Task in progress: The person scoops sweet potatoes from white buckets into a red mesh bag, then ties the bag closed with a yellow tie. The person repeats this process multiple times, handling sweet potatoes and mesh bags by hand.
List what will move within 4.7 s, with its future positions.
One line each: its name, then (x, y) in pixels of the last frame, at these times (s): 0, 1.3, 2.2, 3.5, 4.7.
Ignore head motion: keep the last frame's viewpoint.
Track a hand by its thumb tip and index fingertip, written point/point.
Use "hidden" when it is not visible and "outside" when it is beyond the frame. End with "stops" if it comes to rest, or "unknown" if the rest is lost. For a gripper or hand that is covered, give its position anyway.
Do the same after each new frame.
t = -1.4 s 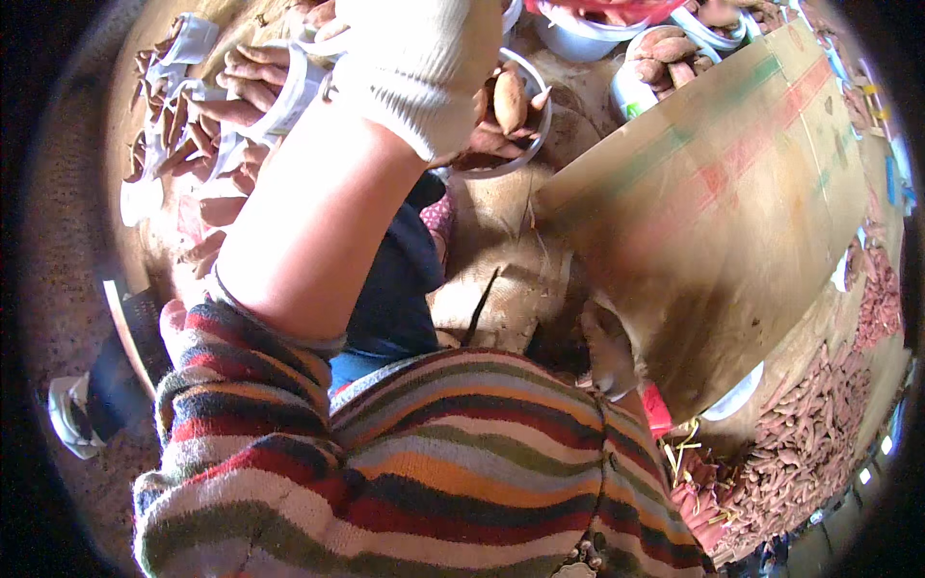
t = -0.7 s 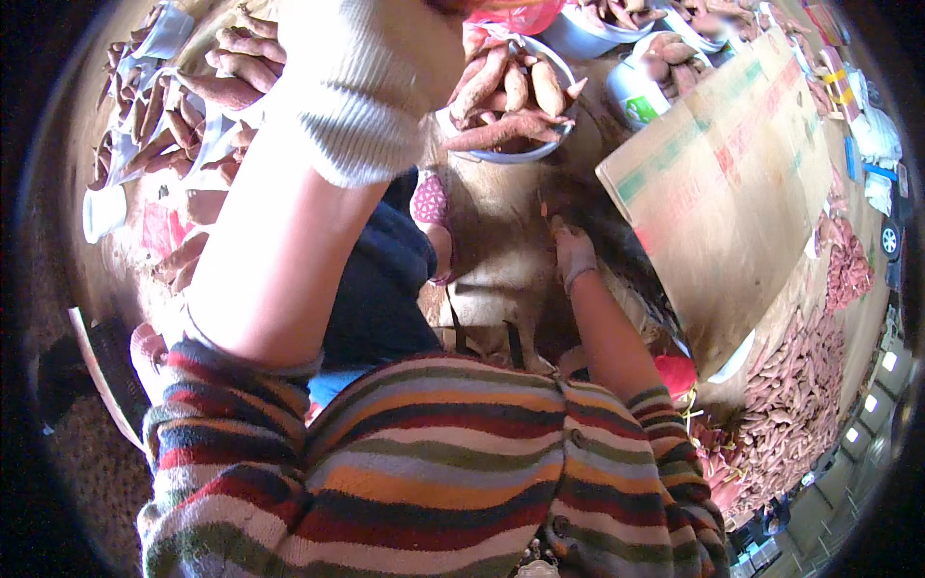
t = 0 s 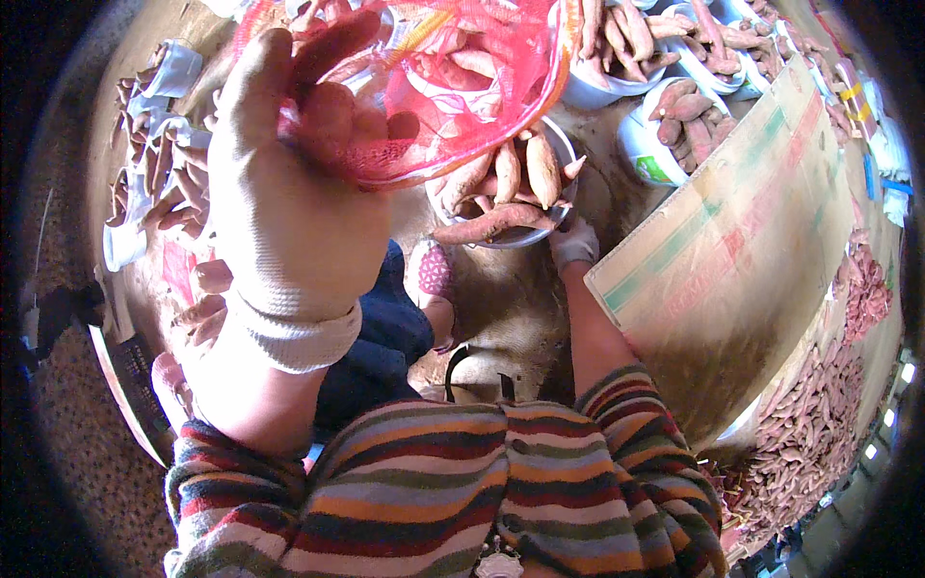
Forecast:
red mesh bag: (419, 87) (496, 51) (433, 53) (685, 169) (650, 62)
thin sweet potato: hidden (593, 402) (515, 405) hidden hidden
left hand: (277, 52)/(357, 34) (315, 57)/(394, 22) (305, 69)/(355, 44) (572, 98)/(618, 122) outside
right hand: (548, 227)/(563, 223) (634, 404)/(622, 382) (523, 397)/(501, 378) (874, 344)/(869, 288) (676, 363)/(723, 348)

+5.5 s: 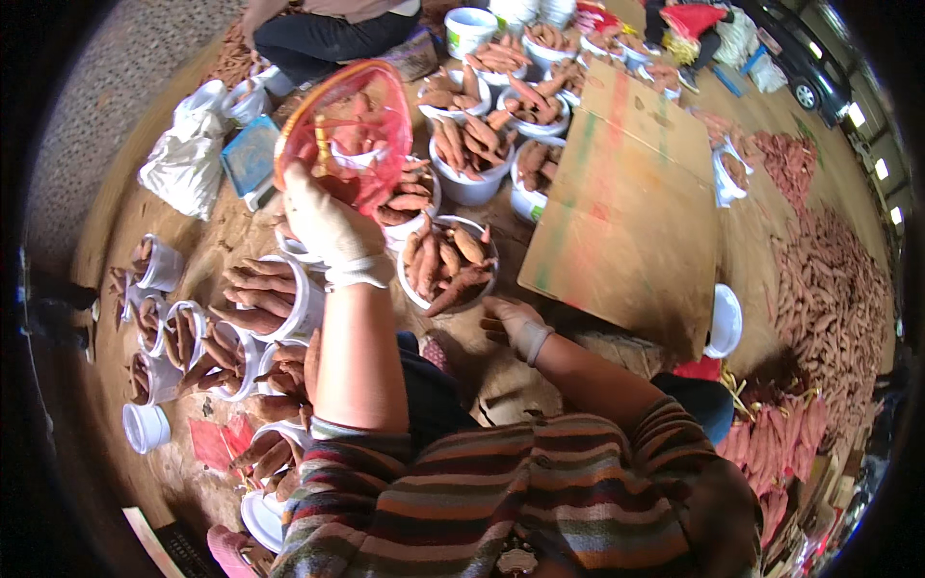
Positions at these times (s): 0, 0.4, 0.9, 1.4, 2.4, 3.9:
red mesh bag: (347, 140) (360, 146) (417, 150) (435, 169) (436, 190) (512, 280)
flattened cardboard box: (633, 207) (633, 207) (652, 219) (676, 235) (599, 169) (599, 169)
empty white bucket: (723, 321) (723, 321) (723, 321) (723, 321) (686, 317) (275, 111)
left hand: (295, 167)/(315, 148) (301, 175)/(316, 152) (347, 154)/(361, 131) (383, 162)/(384, 151) (397, 176)/(380, 172) (617, 329)/(620, 299)
right hand: (486, 299)/(478, 304) (477, 284)/(476, 289) (613, 313)/(601, 312) (676, 322)/(657, 317) (699, 330)/(692, 339) (289, 117)/(293, 128)

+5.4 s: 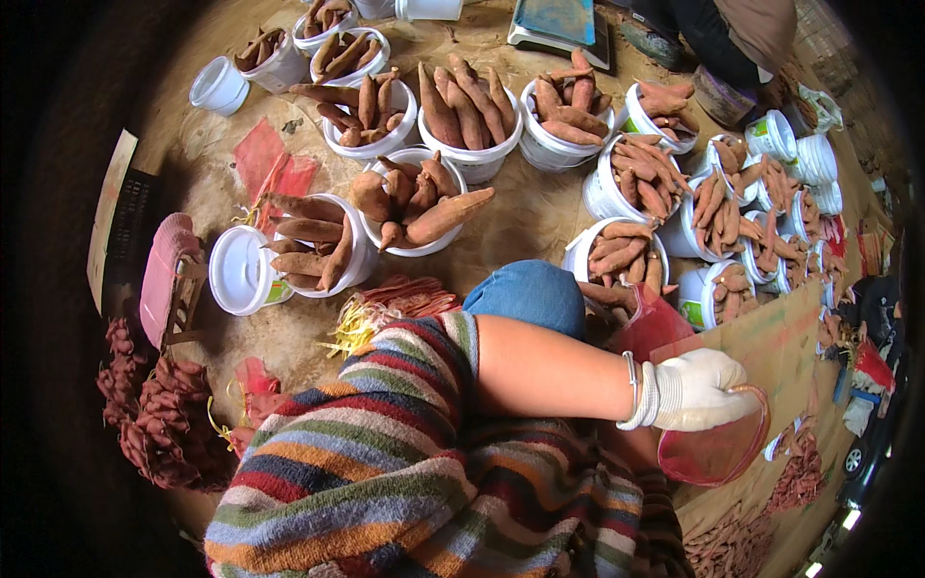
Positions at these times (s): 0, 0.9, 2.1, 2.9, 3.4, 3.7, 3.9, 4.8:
red mesh bag: (705, 441) (684, 157) (728, 307) (697, 312) (689, 330) (670, 348) (707, 375) (713, 448)
flattened cardboard box: (759, 368) (759, 368) (759, 368) (759, 368) (738, 435) (721, 445) (735, 445) (735, 445)
white bucket of sweet potatoes: (619, 267) (596, 343) (602, 542) (664, 503) (673, 518) stops
long sweet potato: (607, 296) hidden (579, 542) (657, 500) (666, 515) stops
left hand: (753, 400)/(718, 407) (657, 87)/(671, 101) (764, 267)/(773, 229) (722, 304)/(693, 277) (693, 324)/(680, 307) (679, 334)/(665, 316) (729, 359)/(723, 341) (739, 447)/(729, 448)
right hand: (640, 358)/(623, 347) (604, 351)/(592, 333) (581, 548)/(588, 535) (655, 504)/(661, 492) (681, 494)/(678, 476) (664, 515)/(662, 496) (685, 523)/(683, 511) (712, 461)/(716, 454)

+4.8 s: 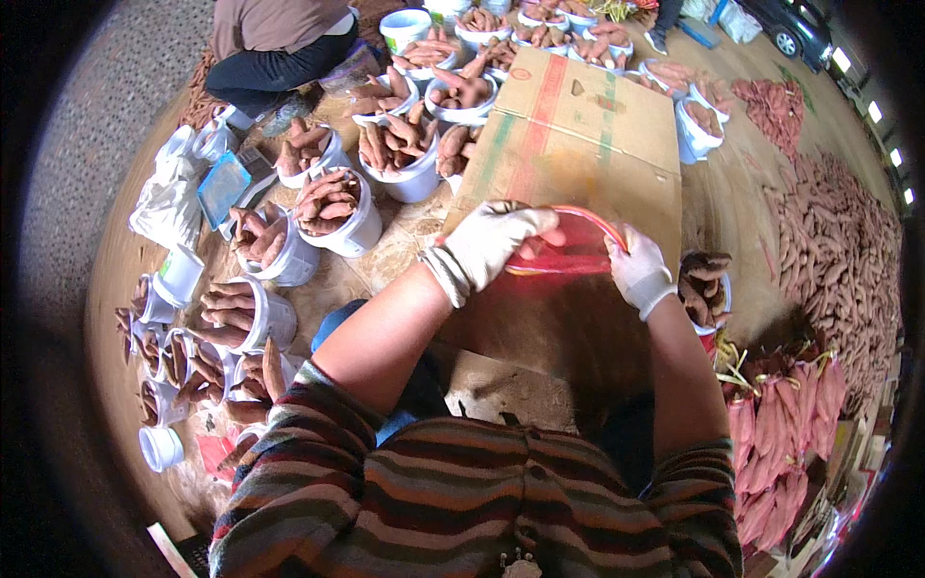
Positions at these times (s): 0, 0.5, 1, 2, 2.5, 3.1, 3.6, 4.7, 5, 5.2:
red mesh bag: (567, 243) (606, 220) (568, 276) (584, 239) (557, 248) (561, 241) (593, 243) (581, 265) stops
left hand: (547, 216)/(555, 227) (569, 240)/(565, 205) (575, 324)/(569, 318) (518, 216)/(521, 191) (516, 213)/(531, 195) (519, 199)/(524, 198) (566, 247)/(565, 234) (553, 243)/(560, 250) (550, 243)/(551, 254) (548, 246)/(548, 259)
right hand: (606, 240)/(606, 231) (655, 230)/(665, 190) (633, 314)/(627, 284) (610, 265)/(621, 224) (583, 269)/(607, 242) (583, 270)/(602, 248) (634, 233)/(635, 221) (718, 285)/(725, 288) (703, 283)/(704, 286) (716, 302)/(710, 312)

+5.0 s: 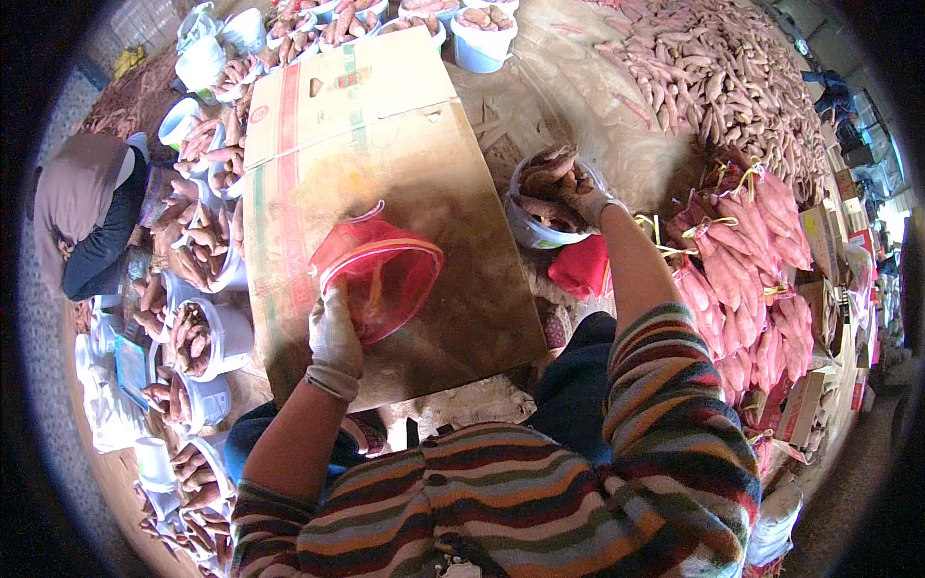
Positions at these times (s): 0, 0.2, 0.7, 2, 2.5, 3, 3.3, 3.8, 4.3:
red mesh bag: (379, 275) (379, 277) (392, 277) (421, 288) (415, 288) (405, 308) (404, 293) (398, 301) (397, 288)
long sweet potato: (549, 212) (557, 213) (447, 303) (401, 286) (399, 279) (374, 308) (378, 291) hidden hidden
left hand: (334, 277)/(351, 281) (336, 280)/(352, 286) (347, 276)/(361, 274) (398, 350)/(402, 330) (404, 349)/(409, 329) (411, 356)/(417, 335) (412, 351)/(421, 341) (390, 341)/(397, 323) (391, 323)/(373, 289)
right hand: (563, 180)/(570, 181) (589, 191)/(590, 203) (571, 221)/(554, 236) (442, 280)/(432, 279) (440, 284)/(435, 276) (428, 318)/(434, 296) (432, 336)/(451, 307) (442, 334)/(410, 247) (432, 279)/(429, 236)

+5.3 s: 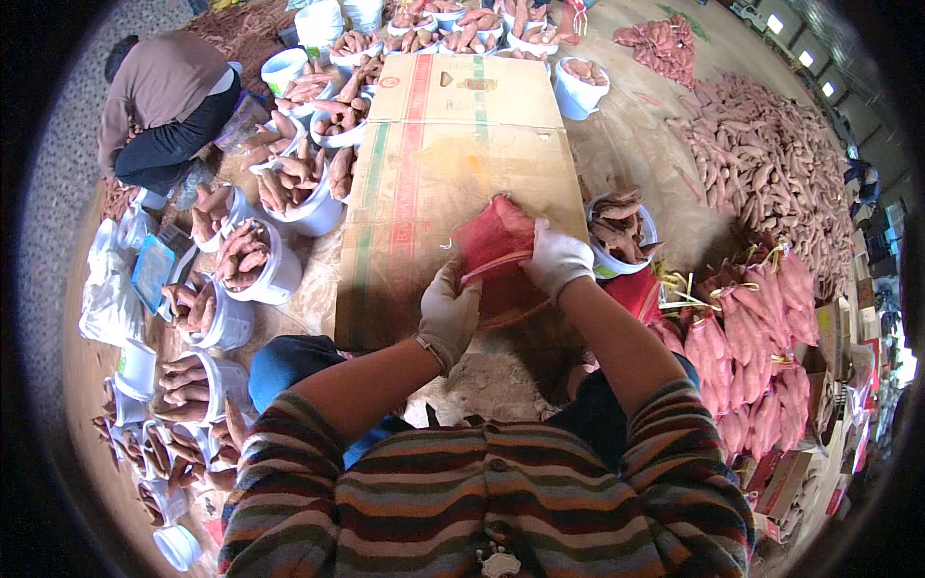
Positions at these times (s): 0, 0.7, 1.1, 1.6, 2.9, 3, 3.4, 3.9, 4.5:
red mesh bag: (497, 257) (497, 249) (515, 259) (519, 257) (485, 242) (485, 240) (461, 242) (462, 239) (466, 250)
tapered sweet potato: hidden hidden hidden hidden (518, 269) (514, 266) (485, 275) (483, 269) (499, 276)
left hand: (477, 275)/(475, 262) (470, 252)/(472, 258) (480, 252)/(494, 261) (493, 259)/(508, 268) (485, 271)/(488, 259) (485, 271)/(488, 261) (457, 266)/(463, 255) (428, 243)/(439, 240) (453, 268)/(464, 262)
right hand: (528, 259)/(545, 227) (541, 253)/(539, 217) (576, 256)/(568, 224) (599, 240)/(608, 231) (524, 262)/(519, 253) (512, 260)/(513, 249) (480, 281)/(492, 275) (506, 261)/(500, 275) (531, 276)/(519, 291)

